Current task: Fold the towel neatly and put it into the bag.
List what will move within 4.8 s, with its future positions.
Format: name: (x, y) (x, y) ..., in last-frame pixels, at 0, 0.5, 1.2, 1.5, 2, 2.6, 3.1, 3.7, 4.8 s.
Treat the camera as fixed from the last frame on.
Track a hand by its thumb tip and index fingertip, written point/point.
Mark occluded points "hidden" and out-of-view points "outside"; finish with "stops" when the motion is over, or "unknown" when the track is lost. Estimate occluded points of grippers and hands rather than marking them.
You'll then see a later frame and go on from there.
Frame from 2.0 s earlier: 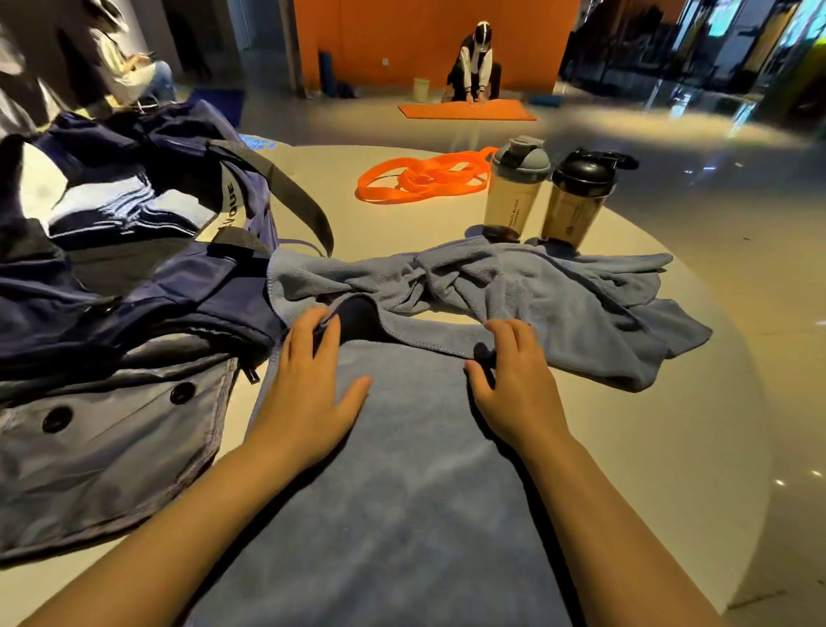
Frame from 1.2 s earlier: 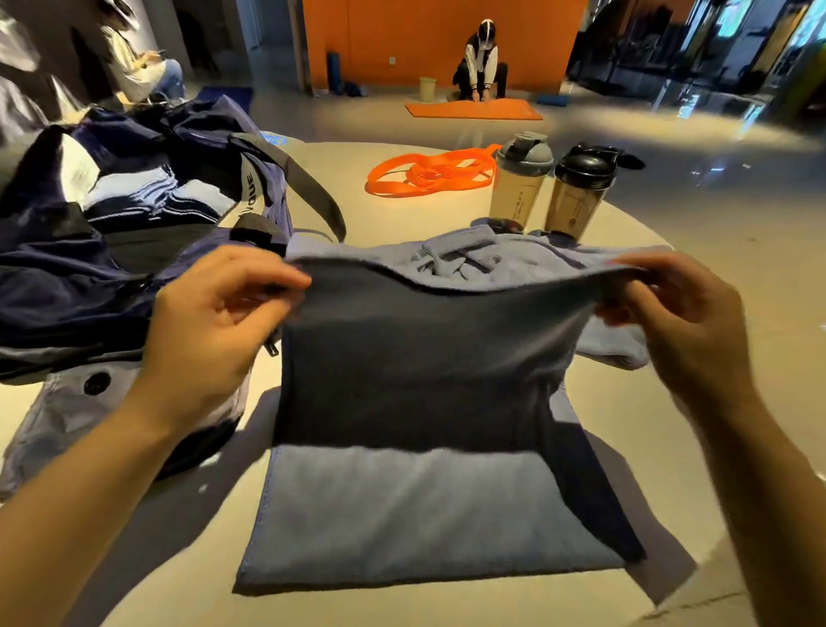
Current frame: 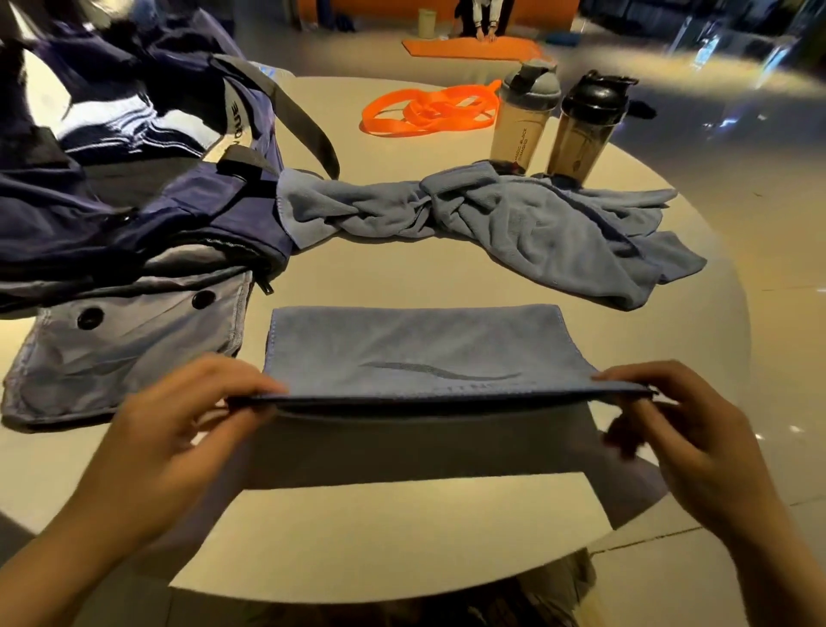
blue-gray Yoga Fitness towel: (426, 366) (457, 307) (419, 419) (408, 421) (426, 417) (419, 416) (396, 426) (448, 435) (504, 462)
left hand: (273, 407)/(289, 390) (188, 156)/(183, 81) (339, 439)/(348, 362) (340, 437)/(328, 378) (342, 416)/(305, 338) (345, 405)/(334, 331) (304, 451)/(305, 341) (483, 473)/(452, 323) (482, 507)/(475, 453)
right hand: (636, 403)/(605, 381) outside/(807, 125) (426, 402)/(419, 333) (424, 414)/(422, 342) (427, 403)/(433, 373) (424, 407)/(427, 352) (392, 385)/(406, 326) (514, 367)/(484, 343) (586, 404)/(593, 360)

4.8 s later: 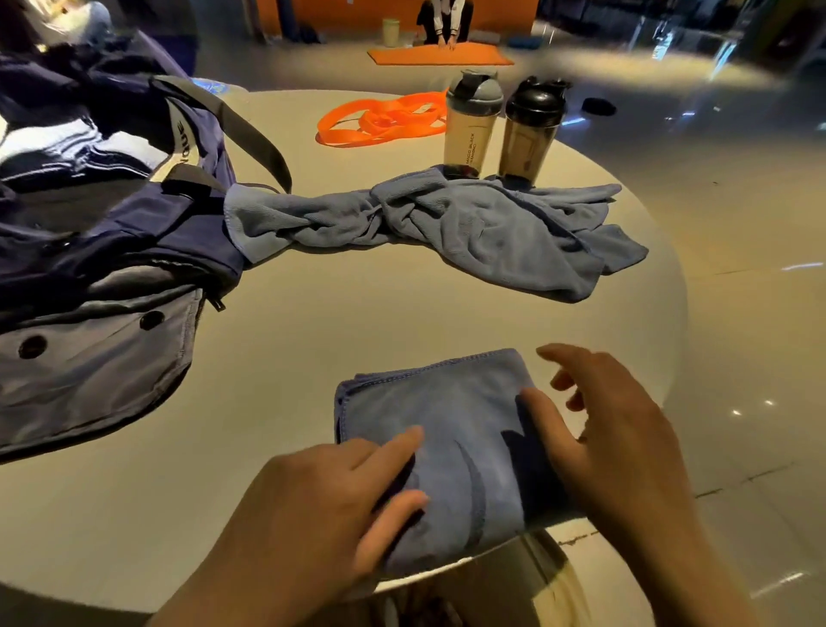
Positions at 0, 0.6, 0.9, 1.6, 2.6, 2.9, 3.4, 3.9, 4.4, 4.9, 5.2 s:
blue-gray Yoga Fitness towel: (449, 455) (486, 437) (471, 433) (509, 377) (509, 377) (509, 377) (479, 373) (513, 448) (502, 460) (477, 449) (411, 429)
navy duffel bag: (84, 207) (84, 207) (84, 207) (84, 207) (83, 282) (111, 353) (100, 374) stops
left hand: (417, 500)/(416, 448) (452, 491)/(433, 431) (479, 419)/(486, 350) (237, 348)/(231, 303) (171, 581)/(168, 509) outside/(236, 576) (461, 419)/(471, 372) (535, 503)/(504, 354) (505, 517)/(445, 327) (405, 462)/(315, 348) (382, 509)/(330, 336)
right hand: (515, 392)/(526, 349) (483, 325)/(494, 287) (488, 412)/(494, 356) (324, 361)/(303, 319) (194, 519)/(199, 481) outside (495, 382)/(504, 341) (528, 441)/(560, 376) (486, 430)/(474, 416) (463, 451)/(470, 380) (368, 422)/(368, 353)

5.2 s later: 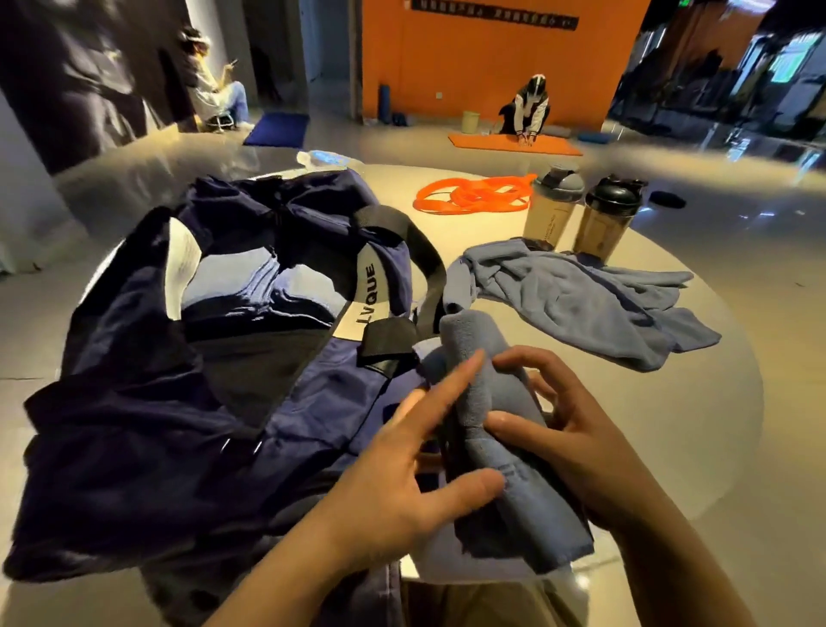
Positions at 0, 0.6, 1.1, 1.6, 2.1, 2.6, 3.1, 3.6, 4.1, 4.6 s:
blue-gray Yoga Fitness towel: (503, 442) (211, 334) (172, 293) (210, 255) (354, 283) (385, 256) (371, 280) (370, 281) (364, 279) (381, 286)
navy duffel bag: (245, 362) (294, 357) (277, 346) (299, 348) (308, 349) (311, 342) (306, 349) (300, 351) (300, 360) (314, 361)
left hand: (504, 475)/(478, 344) (233, 341)/(201, 269) (172, 290)/(160, 211) (216, 246)/(207, 176) (352, 280)/(364, 236) (373, 249)/(392, 212) (325, 266)/(332, 257) (398, 284)/(389, 248) (399, 292)/(387, 245) (398, 302)/(390, 262)
right hand: (487, 417)/(489, 367) (356, 283)/(350, 238) (386, 207)/(361, 140) (403, 236)/(378, 158) (440, 241)/(418, 179) (435, 234)/(415, 177) (435, 239)/(410, 177) (440, 259)/(405, 213) (401, 254)/(401, 229) (455, 228)/(436, 205)

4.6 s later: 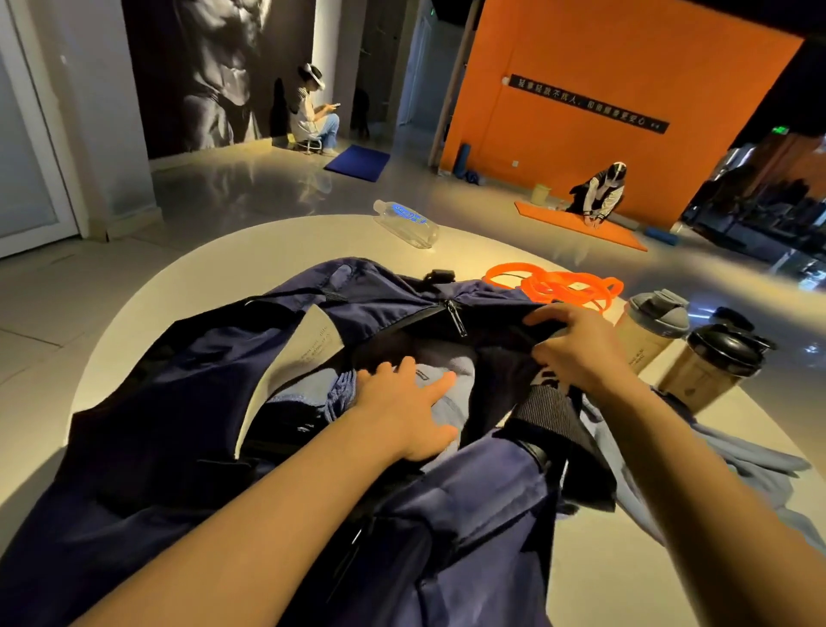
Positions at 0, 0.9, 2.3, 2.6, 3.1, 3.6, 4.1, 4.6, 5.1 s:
blue-gray Yoga Fitness towel: (436, 394) (421, 406) (422, 399) (414, 417) (361, 293) stops
navy duffel bag: (336, 465) (327, 461) (327, 458) (319, 475) (312, 477) (285, 377) (285, 327) (298, 317) (309, 317)
blue-gray towel: (600, 427) (600, 427) (600, 427) (600, 427) (600, 427) (600, 427) (600, 427) (602, 441) outside
left hand: (452, 424)/(452, 367) (462, 398)/(460, 349) (453, 429)/(426, 354) (426, 449)/(416, 400) outside/(408, 547) (336, 456)/(355, 418) (369, 397)/(375, 366) (387, 449)/(368, 427) outside/(533, 555)
right hand: (541, 353)/(522, 316) (499, 352)/(500, 313) (497, 400)/(521, 336) (489, 459)/(528, 369) (449, 503)/(484, 419) (387, 408)/(417, 357) (495, 508)/(506, 493) (489, 519)/(496, 503) outside

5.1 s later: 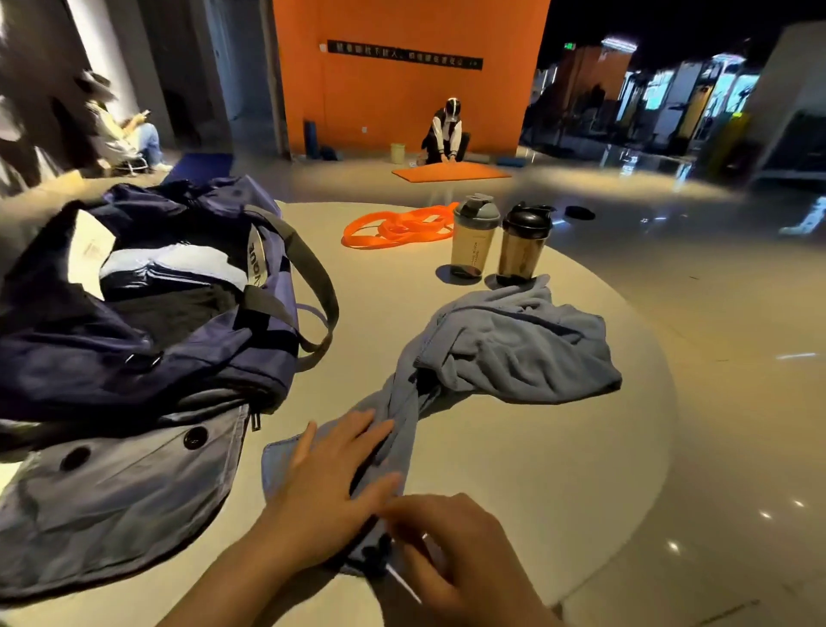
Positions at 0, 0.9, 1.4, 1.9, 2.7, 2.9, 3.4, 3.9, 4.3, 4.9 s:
blue-gray towel: (549, 356) (528, 425) (511, 421) (428, 478) (436, 493) (416, 483) (346, 477) (371, 477) (392, 421) (399, 259)
blue-gray towel: (419, 375) (446, 317) (436, 323) stops
left hand: (395, 479)/(396, 406) (386, 349)/(372, 321) (436, 474)/(449, 427) (285, 496)/(300, 444) (417, 500)/(423, 488) (326, 475)/(345, 448) (86, 463)/(134, 431) (329, 467)/(325, 424) (261, 357)/(267, 345) (224, 136)/(237, 129)
right hand: (385, 534)/(366, 505) (528, 492)/(520, 472) (478, 497)/(467, 464) (527, 432)/(515, 410) (585, 473)/(572, 464) (580, 485)/(573, 467) (600, 444)/(595, 446) (578, 463)/(573, 457) (598, 337)/(590, 333) (670, 81)/(666, 83)

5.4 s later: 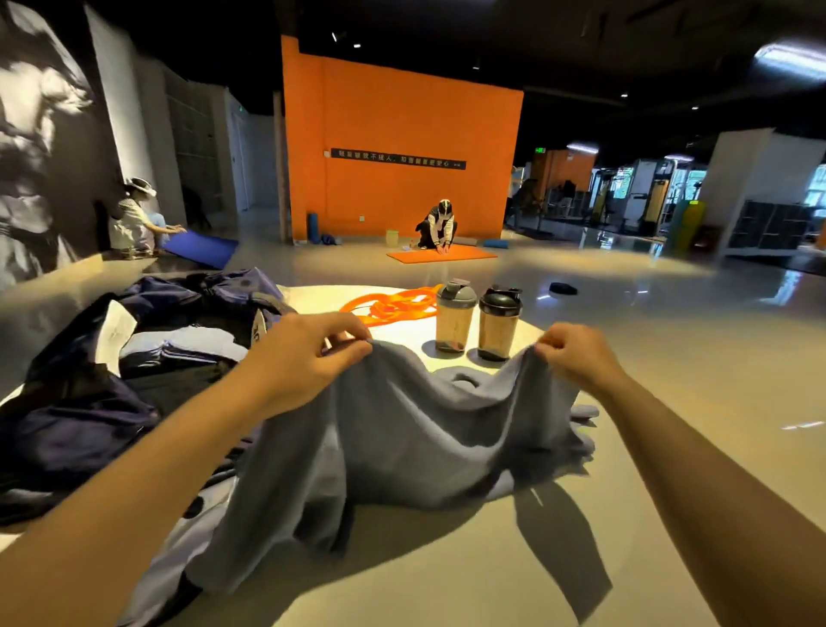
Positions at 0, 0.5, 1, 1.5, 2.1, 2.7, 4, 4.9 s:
blue-gray towel: (400, 433) (384, 475) (463, 481) (417, 398) (340, 491) (356, 536) (415, 325) outside
left hand: (369, 345)/(378, 341) (409, 405)/(412, 382) (380, 466)/(386, 443) (315, 313)/(318, 311) outside/(389, 598) (283, 617)/(315, 580) (294, 224)/(274, 172) unknown
right hand: (538, 342)/(537, 347) (432, 386)/(421, 389) (512, 347)/(506, 351) (532, 296)/(530, 299) (394, 497)/(388, 498) outside/(379, 607) (525, 214)/(523, 175) unknown

